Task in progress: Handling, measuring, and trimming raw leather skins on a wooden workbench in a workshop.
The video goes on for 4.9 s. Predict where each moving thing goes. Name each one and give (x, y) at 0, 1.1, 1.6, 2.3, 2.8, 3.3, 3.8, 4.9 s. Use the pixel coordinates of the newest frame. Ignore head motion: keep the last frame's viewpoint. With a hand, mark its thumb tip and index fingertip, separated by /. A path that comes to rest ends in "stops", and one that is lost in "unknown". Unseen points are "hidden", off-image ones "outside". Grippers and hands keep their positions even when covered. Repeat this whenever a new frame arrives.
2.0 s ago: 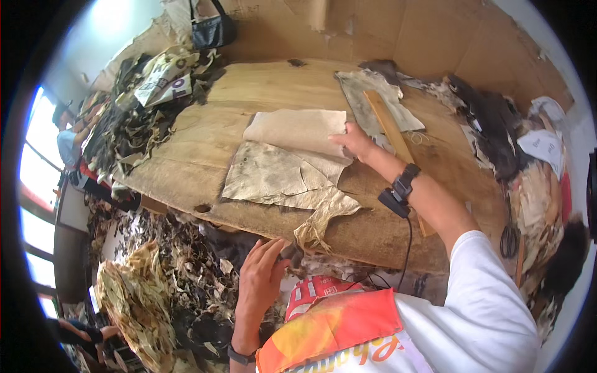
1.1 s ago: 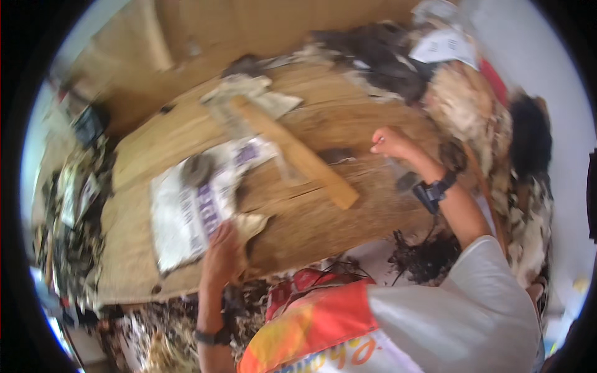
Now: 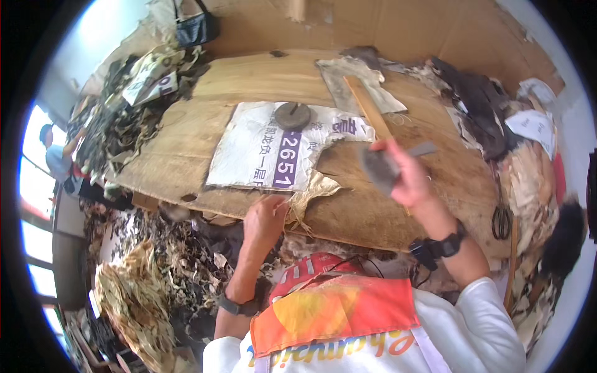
curved-blade leather knife: (387, 166) (298, 170) (287, 170) (300, 178) (317, 172) (323, 164) (346, 123) (295, 169)
ragged tan hide offcut: (300, 207) (297, 208) (302, 207) (301, 211) (311, 207) (279, 216) hidden hidden
left hand: (284, 206)/(280, 202) (292, 207)/(282, 203) (295, 203)/(296, 199) (295, 207)/(292, 203) (299, 207)/(299, 202) (271, 225)/(271, 227) (197, 297)/(185, 294) (301, 176)/(300, 168)
right hand: (411, 133)/(393, 142) (296, 189)/(291, 192) (286, 191)/(279, 188) (306, 193)/(299, 193) (319, 191)/(310, 194) (326, 188)/(321, 192) (350, 116)/(338, 126) (325, 180)/(327, 174)

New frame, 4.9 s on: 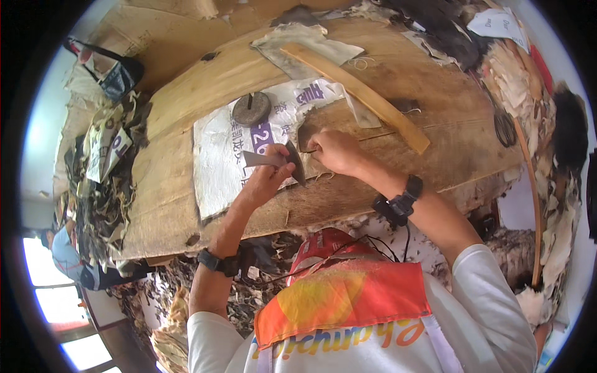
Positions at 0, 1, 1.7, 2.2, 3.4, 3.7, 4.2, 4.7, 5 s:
curved-blade leather knife: (280, 160) (284, 159) (283, 154) (283, 166) (264, 197) (274, 205) (296, 199) (343, 160) (332, 130)
long wooden ruler: (362, 91) (362, 91) (362, 91) (362, 91) (396, 61) (420, 67) stops
small triangular hide offcut: (314, 164) (308, 170) (308, 167) (305, 167) (442, 103) (449, 93) (408, 102) (431, 90) (431, 90)
left hand: (290, 164)/(285, 156) (297, 169)/(292, 155) (295, 160)/(290, 151) (293, 167)/(290, 162) (270, 195)/(269, 193) (280, 203)/(278, 202) (303, 197)/(301, 195) (374, 184)/(376, 160) (340, 183)/(325, 158)
right hand: (315, 156)/(314, 149) (309, 155)/(311, 154) (309, 156)/(310, 155) (302, 158)/(307, 156) (437, 108)/(445, 102) (446, 89)/(451, 89) (414, 92)/(410, 91) (357, 186)/(339, 143) (330, 149)/(337, 137)

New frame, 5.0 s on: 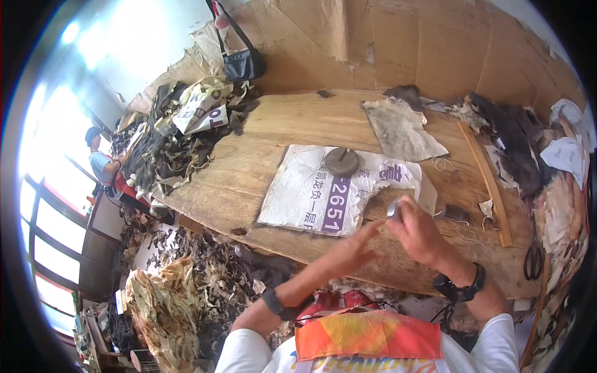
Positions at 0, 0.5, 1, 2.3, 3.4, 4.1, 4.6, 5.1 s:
white sack template with purple print: (322, 189) (323, 189) (327, 198) (325, 193) (311, 145) (310, 145) stops
round slotted metal weight: (342, 161) (342, 161) (339, 158) (308, 134) stops
curved-blade leather knife: (395, 211) (400, 162) (346, 150) (368, 153) (352, 194) (329, 216) (330, 219) (332, 223)
stitched pale hide panel: hidden (320, 193) (323, 199) (321, 193) (312, 137) hidden hidden hidden
left hand: (380, 253)/(378, 228) (279, 186)/(271, 178) (286, 187)/(278, 179) (281, 188)/(273, 183) (307, 108)/(310, 99) (329, 206)/(336, 181) (314, 188)/(309, 170) (307, 232)/(319, 212)
right hand: (386, 224)/(395, 218) (396, 170)/(404, 165) (337, 176)/(349, 161) (369, 160)/(375, 153) (338, 197)/(353, 202) (325, 224)/(324, 203) (321, 231)/(334, 220) (321, 233)/(328, 230)

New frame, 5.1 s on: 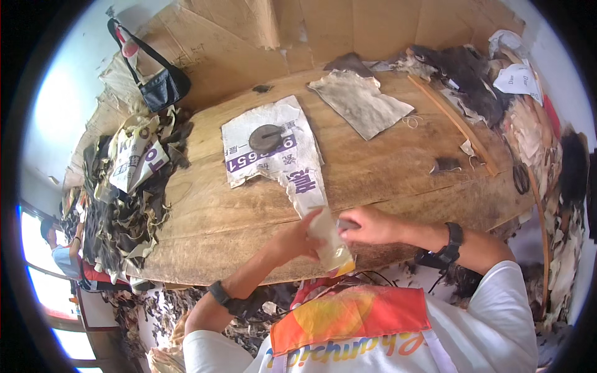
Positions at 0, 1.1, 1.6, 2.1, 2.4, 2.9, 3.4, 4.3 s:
curved-blade leather knife: (347, 225) (304, 119) (301, 148) (303, 151) (307, 151) (304, 150) (305, 143) (305, 123)
left hand: (320, 244)/(320, 217) (318, 154)/(315, 138) (307, 150)/(305, 148) (310, 155)/(309, 151) (313, 156)/(312, 154) (317, 160)/(315, 163) (318, 155)/(312, 149) (315, 134)/(310, 126)
right hand: (342, 240)/(344, 233) (300, 129)/(308, 121) (332, 163)/(336, 163) (330, 165)/(332, 165) (331, 162)/(332, 164) (329, 156)/(331, 157) (326, 162)/(329, 166) (324, 143)/(325, 146)

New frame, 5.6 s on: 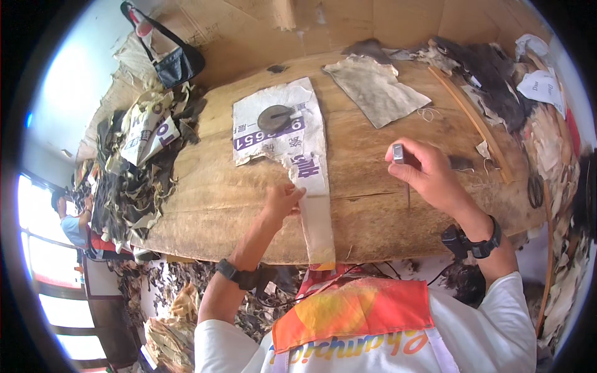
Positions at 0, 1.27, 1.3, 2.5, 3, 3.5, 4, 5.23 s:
white sack template with purple print: (282, 131) (271, 118) stops
curved-blade leather knife: (403, 160) (410, 113) (411, 113) (402, 115) stops
forked dark fur piece with pale underside: hidden hidden hidden (165, 174) (169, 171) (192, 206) (217, 218) (321, 196)
left hand: (301, 187)/(301, 191) outside/(448, 328) outside/(446, 330) (172, 173)/(163, 177) (169, 172)/(169, 172) (200, 227)/(201, 212) (198, 209)/(210, 205) (299, 255)/(311, 237)
right hand: (389, 170)/(395, 163) (377, 112)/(379, 107) (379, 113)/(382, 107) (298, 231)/(298, 223) (291, 228)/(294, 225) (214, 228)/(220, 220) (224, 222)/(224, 227) (360, 160)/(358, 156)

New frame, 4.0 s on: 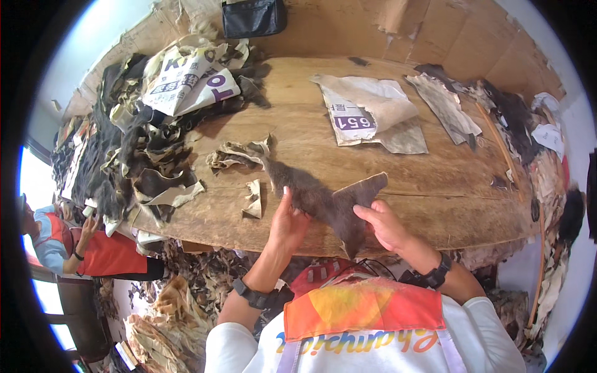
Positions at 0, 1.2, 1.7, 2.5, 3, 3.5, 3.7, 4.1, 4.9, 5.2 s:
curved-blade leather knife: (469, 138) (469, 138) (469, 138) (469, 138) (469, 138) (469, 138) (469, 138) (469, 138) (461, 139) (466, 107)
forked dark fur piece with pale underside: (326, 201) (422, 192) (413, 198) (411, 191) (408, 189) (412, 188) (409, 190) (410, 177) (403, 180) (427, 176)
left hand: (287, 187)/(300, 184) (408, 245)/(421, 227) (417, 236)/(416, 221) (409, 204)/(408, 182) (409, 203)/(405, 170) (393, 167)/(390, 155) (388, 167)/(384, 157) (377, 191)/(369, 194) (380, 226)/(377, 219) (434, 244)/(427, 243)
right hand: (355, 206)/(348, 213) (444, 167)/(440, 163) (429, 173)/(435, 165) (413, 159)/(417, 154) (417, 153)/(421, 151) (431, 222)/(440, 213) (429, 224)/(436, 216) (446, 163)/(449, 163) (450, 129)/(452, 125) (461, 109)/(460, 105)

